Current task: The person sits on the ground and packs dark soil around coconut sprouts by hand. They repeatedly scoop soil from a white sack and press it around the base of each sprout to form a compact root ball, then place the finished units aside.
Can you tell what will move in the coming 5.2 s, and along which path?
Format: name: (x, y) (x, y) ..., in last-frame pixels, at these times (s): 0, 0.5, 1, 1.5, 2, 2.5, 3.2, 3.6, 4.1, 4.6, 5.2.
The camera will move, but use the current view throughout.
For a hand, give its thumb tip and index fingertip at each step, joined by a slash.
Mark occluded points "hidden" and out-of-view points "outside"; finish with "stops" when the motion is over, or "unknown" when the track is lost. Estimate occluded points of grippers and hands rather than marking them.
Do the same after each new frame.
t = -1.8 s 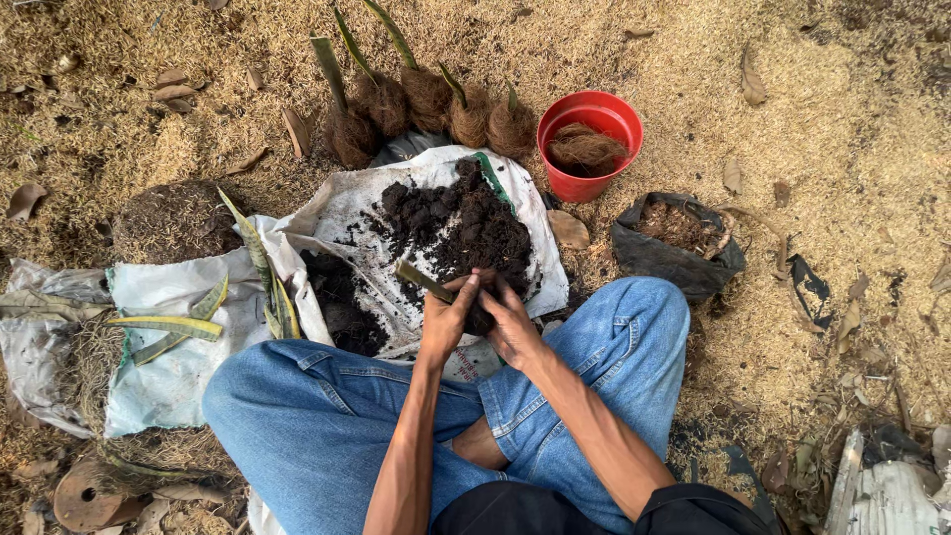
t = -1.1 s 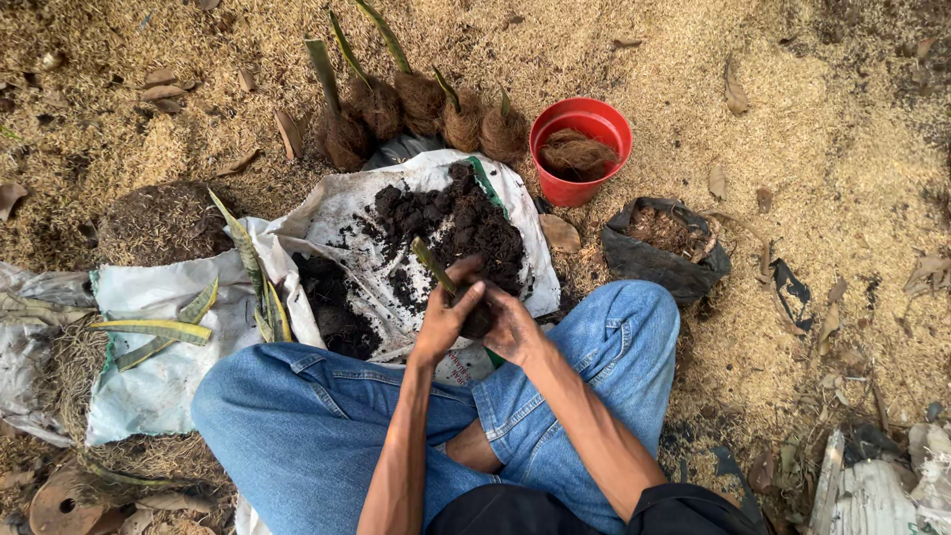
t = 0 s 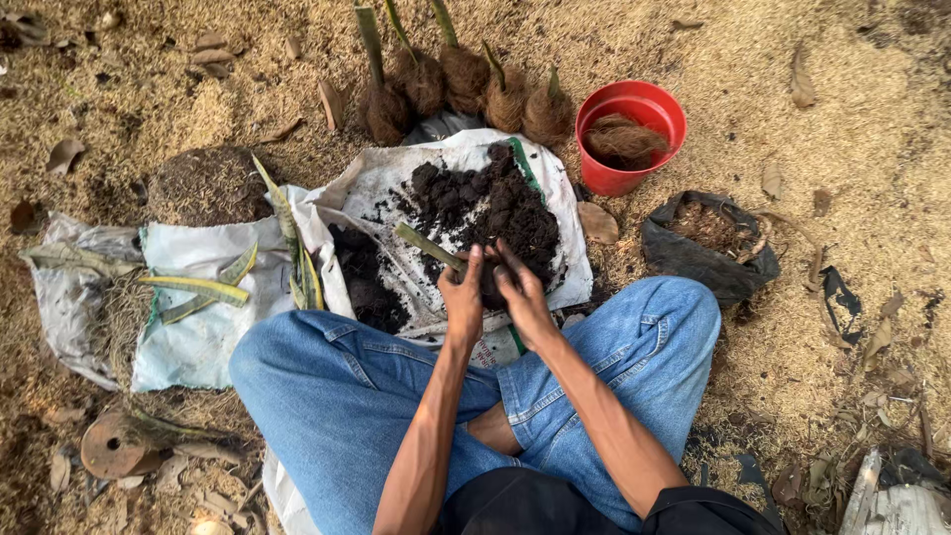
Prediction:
soil ball with green cutting: (487, 282) (479, 286) (487, 276) (491, 278) (502, 279) (509, 277) (482, 274) (499, 296) (506, 290) (544, 353) (586, 461)
left hand: (473, 250)/(480, 255) (465, 256)/(463, 235) (497, 257)/(486, 251) (470, 245)/(491, 251) (493, 253)/(504, 253) (504, 255)/(515, 247) (464, 253)/(476, 251) (490, 259)/(500, 272) (491, 258)/(516, 252) (533, 321)/(555, 326) (568, 428)/(615, 411)
right hand: (498, 275)/(498, 245) (492, 287)/(488, 271) (504, 289)/(510, 264) (493, 294)/(501, 268) (514, 278)/(514, 264) (523, 266)/(517, 257) (483, 292)/(495, 269) (529, 293)/(526, 250) (588, 266)/(549, 244) (608, 310)/(558, 300) (705, 461)/(661, 388)

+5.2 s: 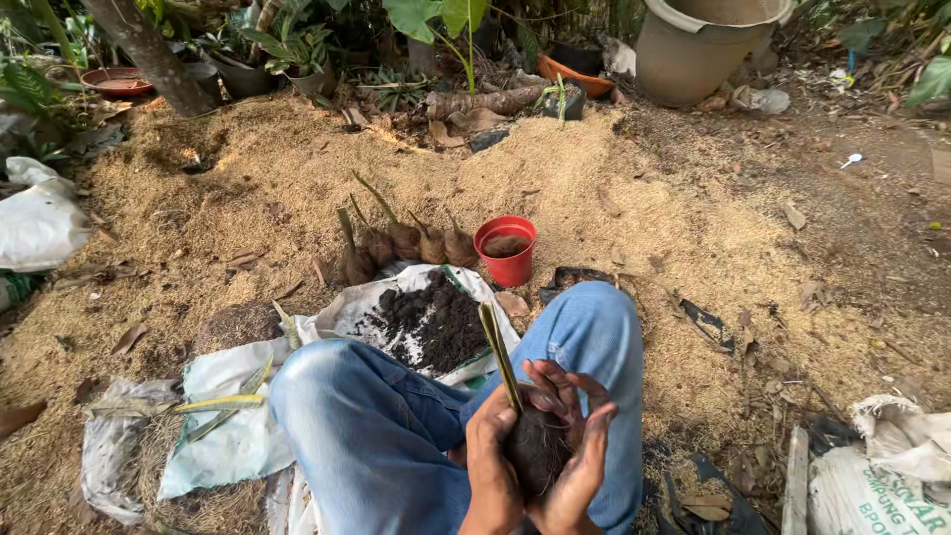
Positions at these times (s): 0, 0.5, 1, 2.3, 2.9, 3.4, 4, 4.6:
soil ball with green cutting: (535, 443) (503, 369) (496, 391) (527, 354) (550, 360) (548, 359) (547, 370) (527, 372)
left hand: (508, 408)/(541, 394) (475, 339)/(483, 339) (470, 363)/(486, 353) (492, 353)/(506, 338) (519, 355)/(529, 347) (516, 354)/(525, 346) (517, 364)/(525, 355) (495, 366)/(482, 366)
right hand: (614, 411)/(570, 374) (556, 350)/(553, 323) (554, 352)/(544, 337) (545, 377)/(537, 383) (472, 432)/(456, 418) (387, 427)/(350, 403) (481, 408)/(481, 395) (486, 406)/(490, 392)

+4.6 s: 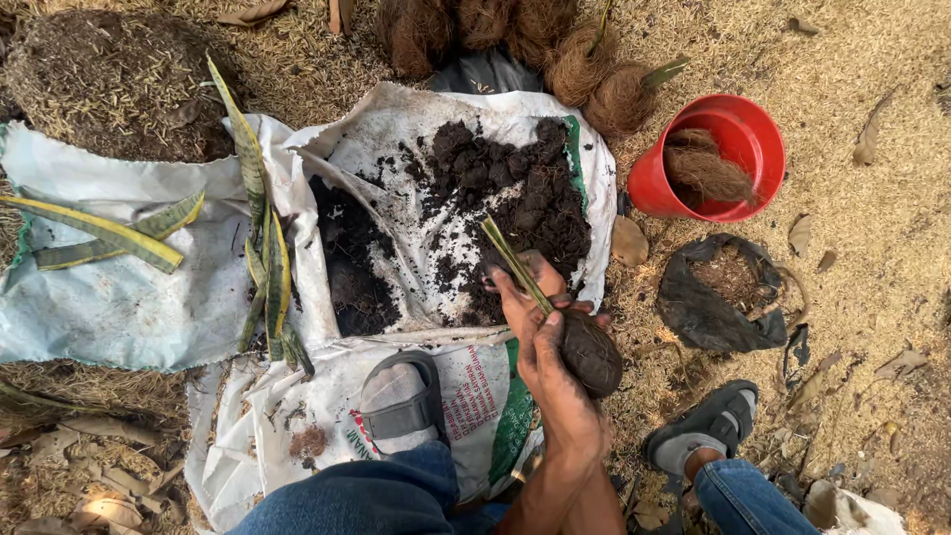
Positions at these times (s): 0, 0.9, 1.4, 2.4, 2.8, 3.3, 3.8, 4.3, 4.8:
soil ball with green cutting: (587, 352) (606, 362) (606, 372) (616, 348) (617, 357) (639, 366) (624, 377) stops
small clump of dark soil: (498, 267) (649, 385) (640, 388) (654, 383) (640, 382) (667, 385) (665, 389) (658, 397) (656, 401)
left hand: (552, 319)/(530, 288) (586, 315)/(608, 319) (600, 318)/(635, 313) (609, 326)/(612, 296) (604, 328)/(624, 298) (653, 366)/(650, 307) (629, 354)/(647, 337) (646, 369)/(648, 362) (656, 383)/(637, 363)
right hand: (493, 275)/(506, 258) (642, 400)/(674, 378) (630, 402)/(656, 386) (644, 406)/(675, 394) (636, 402)/(659, 389) (656, 397)/(697, 386) (660, 407)/(692, 397) (647, 406)/(675, 397) (647, 410)/(668, 403)

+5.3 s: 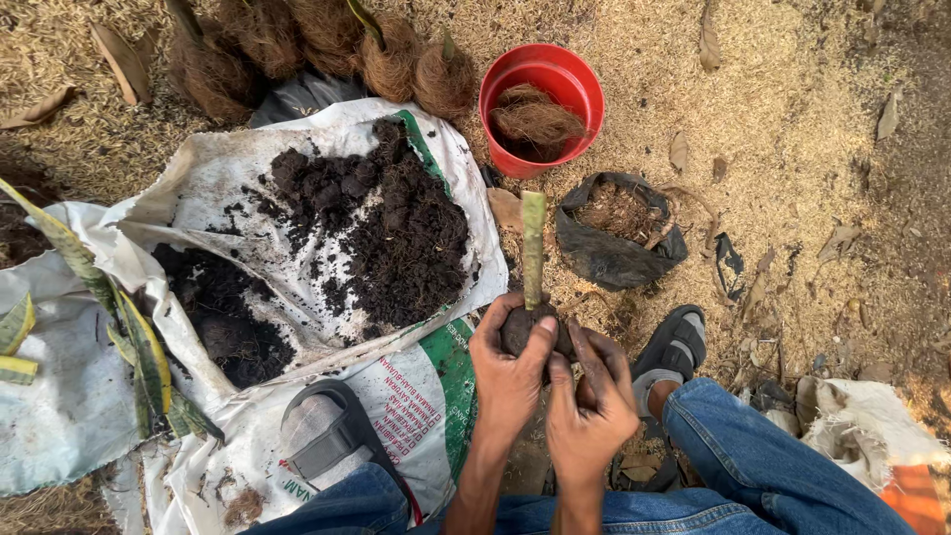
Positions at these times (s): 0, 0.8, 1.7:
soil ball with green cutting: (532, 331) (536, 324) (536, 307)
left hand: (551, 320)/(543, 308) (521, 304)/(536, 288) (567, 308)/(548, 284)

